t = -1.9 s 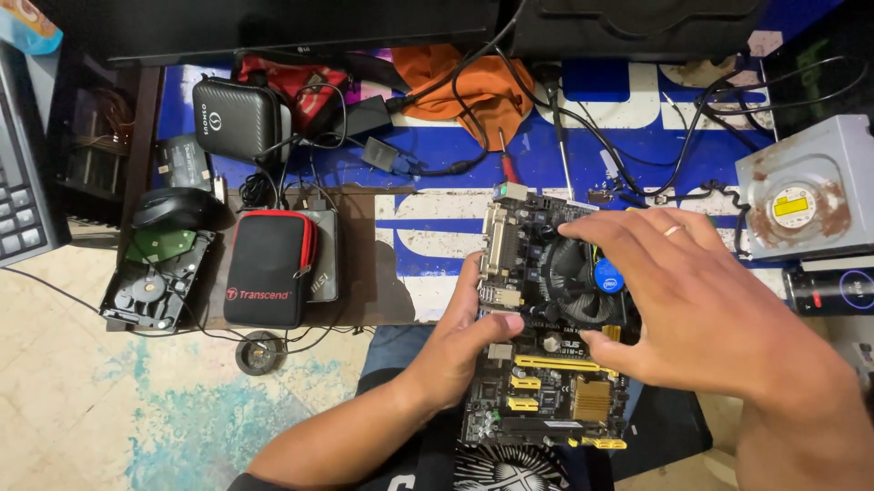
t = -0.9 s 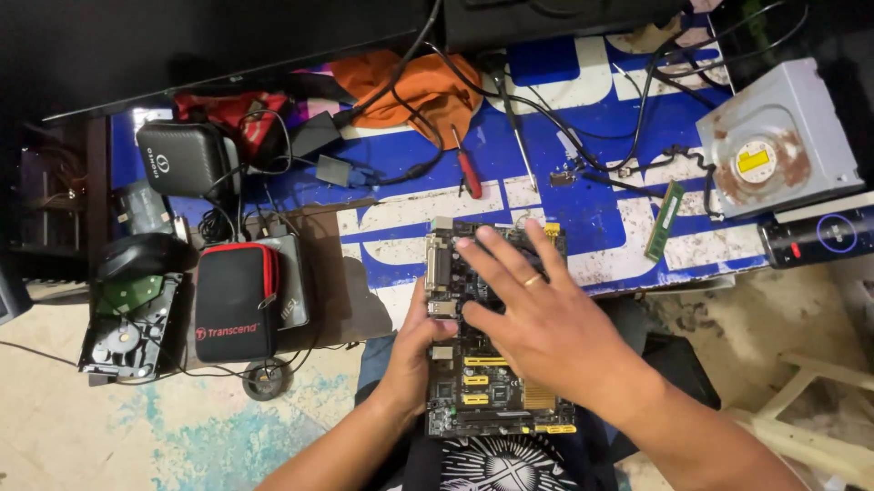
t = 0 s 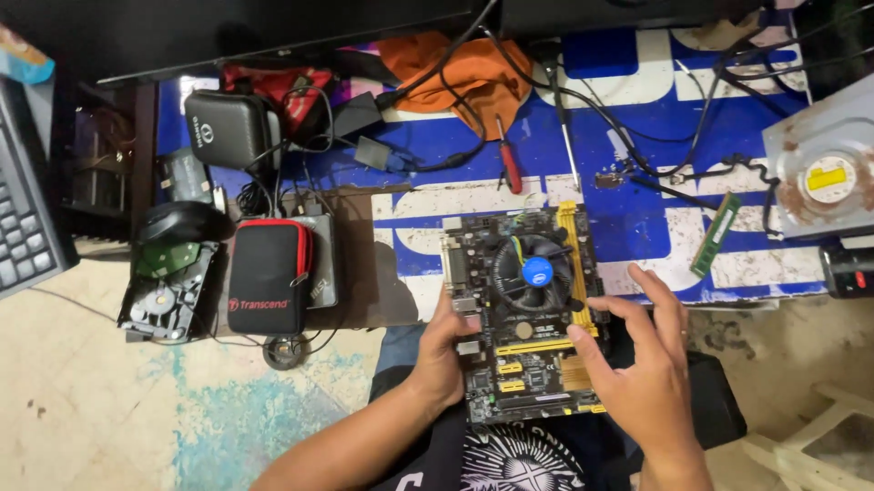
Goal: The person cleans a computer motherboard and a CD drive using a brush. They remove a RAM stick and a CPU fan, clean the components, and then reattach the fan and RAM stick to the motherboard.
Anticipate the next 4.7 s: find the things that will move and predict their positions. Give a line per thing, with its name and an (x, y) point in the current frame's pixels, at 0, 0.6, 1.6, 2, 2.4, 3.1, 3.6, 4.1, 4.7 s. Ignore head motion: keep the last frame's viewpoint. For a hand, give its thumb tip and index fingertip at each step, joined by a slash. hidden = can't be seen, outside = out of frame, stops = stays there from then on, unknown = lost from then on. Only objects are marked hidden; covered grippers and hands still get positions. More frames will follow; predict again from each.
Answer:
black and yellow motherboard with CPU fan: (526, 314) (525, 305) (540, 292) (554, 300) (555, 304) (557, 309) (543, 312) (548, 317) (558, 336)
left hand: (475, 323)/(476, 267) (473, 323)/(464, 251) (479, 298)/(476, 234) (501, 297)/(499, 236) (496, 299)/(498, 236) (493, 315)/(493, 241) (495, 315)/(444, 247) (504, 330)/(469, 244) (535, 379)/(497, 284)
right hand: (578, 333)/(589, 309) (573, 300)/(581, 284) (596, 290)/(605, 279) (611, 291)/(625, 284) (618, 293)/(628, 282) (643, 315)/(657, 254) (595, 320)/(609, 259) (613, 344)/(633, 274) (617, 405)/(637, 316)

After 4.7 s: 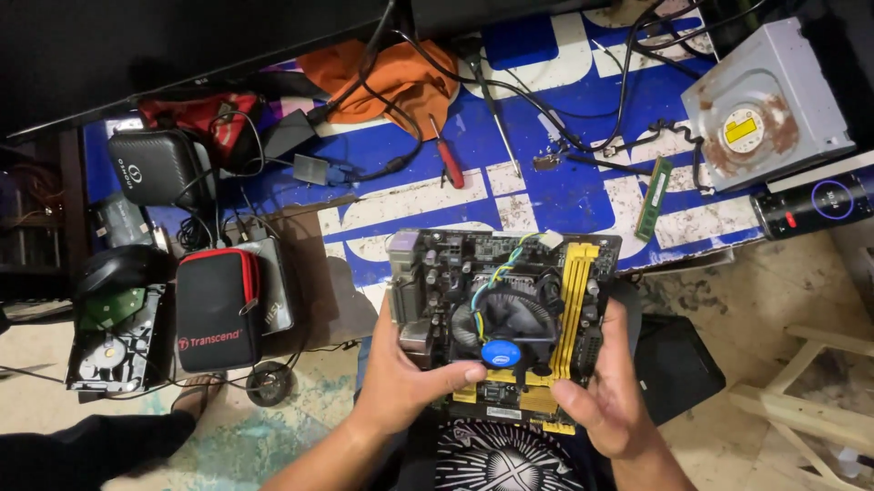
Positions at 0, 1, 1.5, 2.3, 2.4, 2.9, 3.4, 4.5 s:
black and yellow motherboard with CPU fan: (500, 321) (521, 364) (511, 404) (510, 347) (511, 345) (507, 340) (488, 311) (515, 329)
left hand: (479, 366)/(437, 280) (499, 422)/(437, 334) (525, 442)/(483, 359) (478, 420)/(405, 295) (479, 414)/(411, 290) (475, 402)/(397, 297) (470, 329)/(424, 249) (475, 400)/(446, 287)
right hand: (561, 378)/(573, 289) (674, 396)/(679, 292) (553, 397)/(527, 353) (576, 393)/(590, 303) (573, 381)/(589, 303) (565, 353)/(586, 297) (539, 347)/(560, 251) (558, 377)/(599, 297)

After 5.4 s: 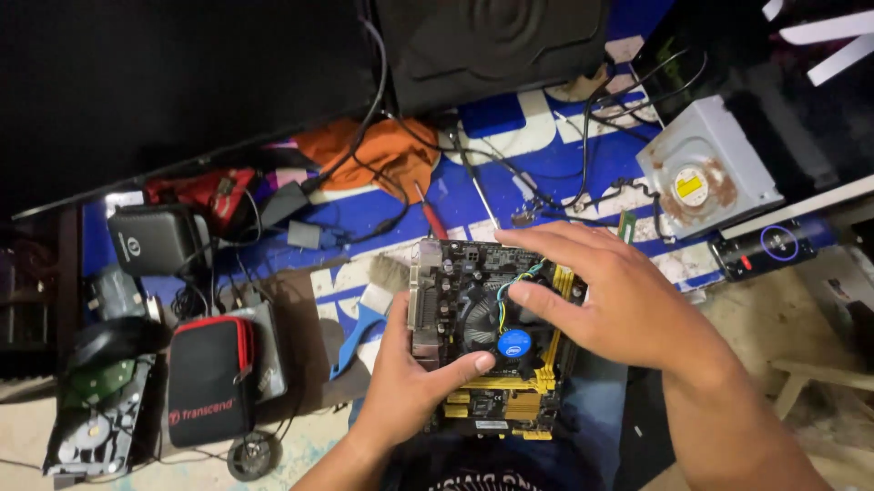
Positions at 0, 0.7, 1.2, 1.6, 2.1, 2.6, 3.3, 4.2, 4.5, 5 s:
black and yellow motherboard with CPU fan: (494, 337) (525, 253) (489, 259) (479, 280) (477, 323) (481, 355) (487, 377) (489, 356) (490, 362) (496, 374)
left hand: (489, 351)/(445, 283) (534, 255)/(480, 212) (478, 248)/(442, 206) (456, 271)/(426, 224) (444, 303)/(409, 250) (449, 338)/(407, 269) (464, 367)/(405, 297) (434, 348)/(406, 301) (455, 371)/(405, 300) (462, 384)/(431, 310)
right hand: (515, 293)/(498, 238) (523, 202)/(505, 165) (512, 151)/(499, 118) (527, 191)/(517, 180) (526, 211)/(521, 200) (534, 241)/(529, 230) (553, 283)/(550, 283) (528, 330)/(552, 279) (537, 366)/(552, 296) (546, 375)/(563, 304)

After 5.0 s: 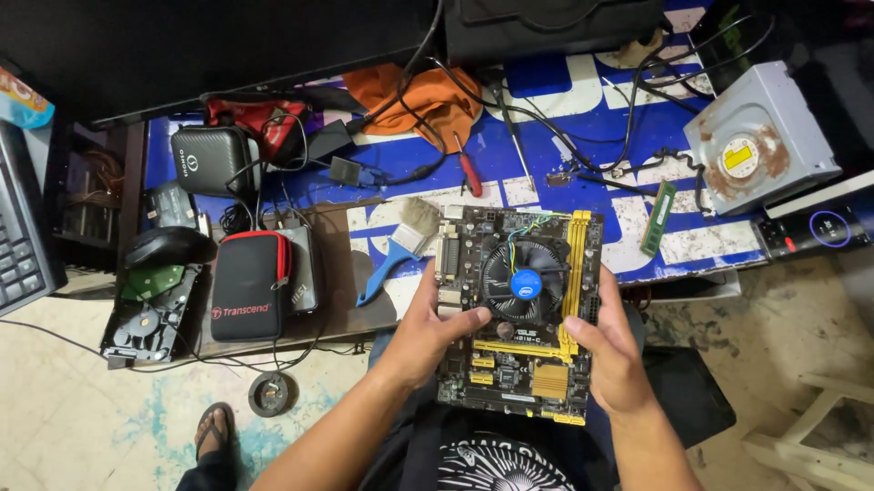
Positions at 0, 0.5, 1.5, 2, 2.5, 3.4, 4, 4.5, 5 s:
black and yellow motherboard with CPU fan: (519, 312) (524, 298) (470, 276) (484, 289) (484, 278) (491, 273) (480, 258) (481, 261) (475, 255)
green RAM stick: (658, 218) (658, 218) (662, 215) (646, 213) (617, 208) (632, 224) (619, 237) (597, 222) (612, 232)
left hand: (486, 312)/(462, 247) (491, 291)/(480, 248) (415, 291)/(445, 279) (438, 314)/(454, 282) (432, 304)/(462, 281) (436, 301)/(464, 263) (434, 293)/(459, 260) (434, 293)/(456, 258) (429, 290)/(452, 253)
right hand: (569, 317)/(594, 258) (510, 321)/(553, 230) (642, 225)/(684, 212) (635, 222)/(639, 181) (581, 217)/(586, 183) (631, 235)/(622, 229) (633, 254)/(622, 221) (606, 237)/(606, 208) (609, 235)/(621, 259)

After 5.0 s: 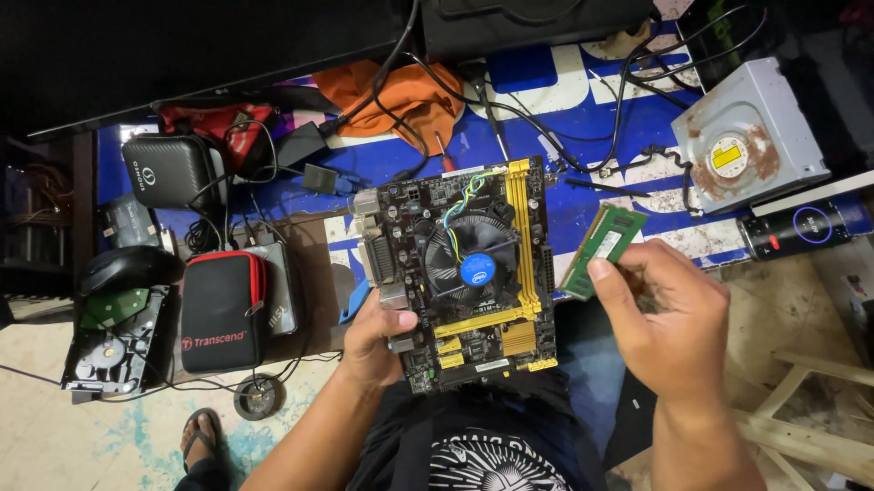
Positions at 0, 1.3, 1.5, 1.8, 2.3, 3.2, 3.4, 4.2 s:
black and yellow motherboard with CPU fan: (460, 276) (467, 279) (474, 283) (477, 283) (476, 283) (503, 242) (509, 244) (517, 320)
green RAM stick: (602, 252) (565, 251) (563, 254) (559, 253) (557, 250) (596, 211) (599, 207) (558, 278)
left hand: (413, 317)/(436, 273) (421, 320)/(441, 280) (426, 325)/(443, 283) (430, 324)/(442, 283) (436, 321)/(432, 294) (460, 271)/(441, 223) (456, 272)/(477, 221) (448, 292)/(465, 257)
right hand: (600, 260)/(613, 285) (565, 265)/(572, 250) (563, 267)/(570, 245) (562, 266)/(565, 243) (562, 265)/(564, 236) (589, 231)/(610, 201) (595, 223)/(626, 189) (572, 274)/(531, 263)

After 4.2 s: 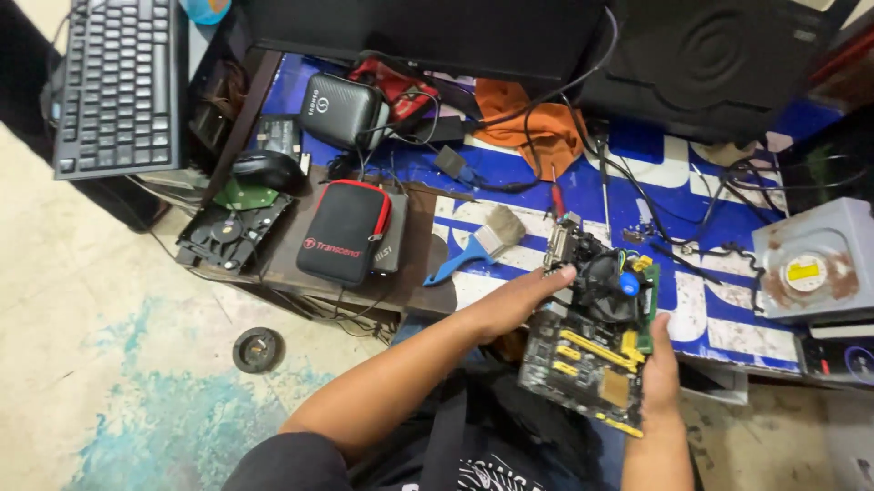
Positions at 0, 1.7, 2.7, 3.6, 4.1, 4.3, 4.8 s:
black and yellow motherboard with CPU fan: (595, 334) (591, 263) (582, 294) (585, 279) (570, 279) (567, 279) (564, 272)
green RAM stick: (649, 307) (648, 266) (648, 267) (639, 269) (625, 271) stops
right hand: (658, 311)/(611, 296) (634, 292)/(644, 272) (634, 287)/(629, 267) (639, 279)/(632, 267) (618, 300)/(626, 274) (612, 308)/(623, 281) (619, 313)/(624, 290)

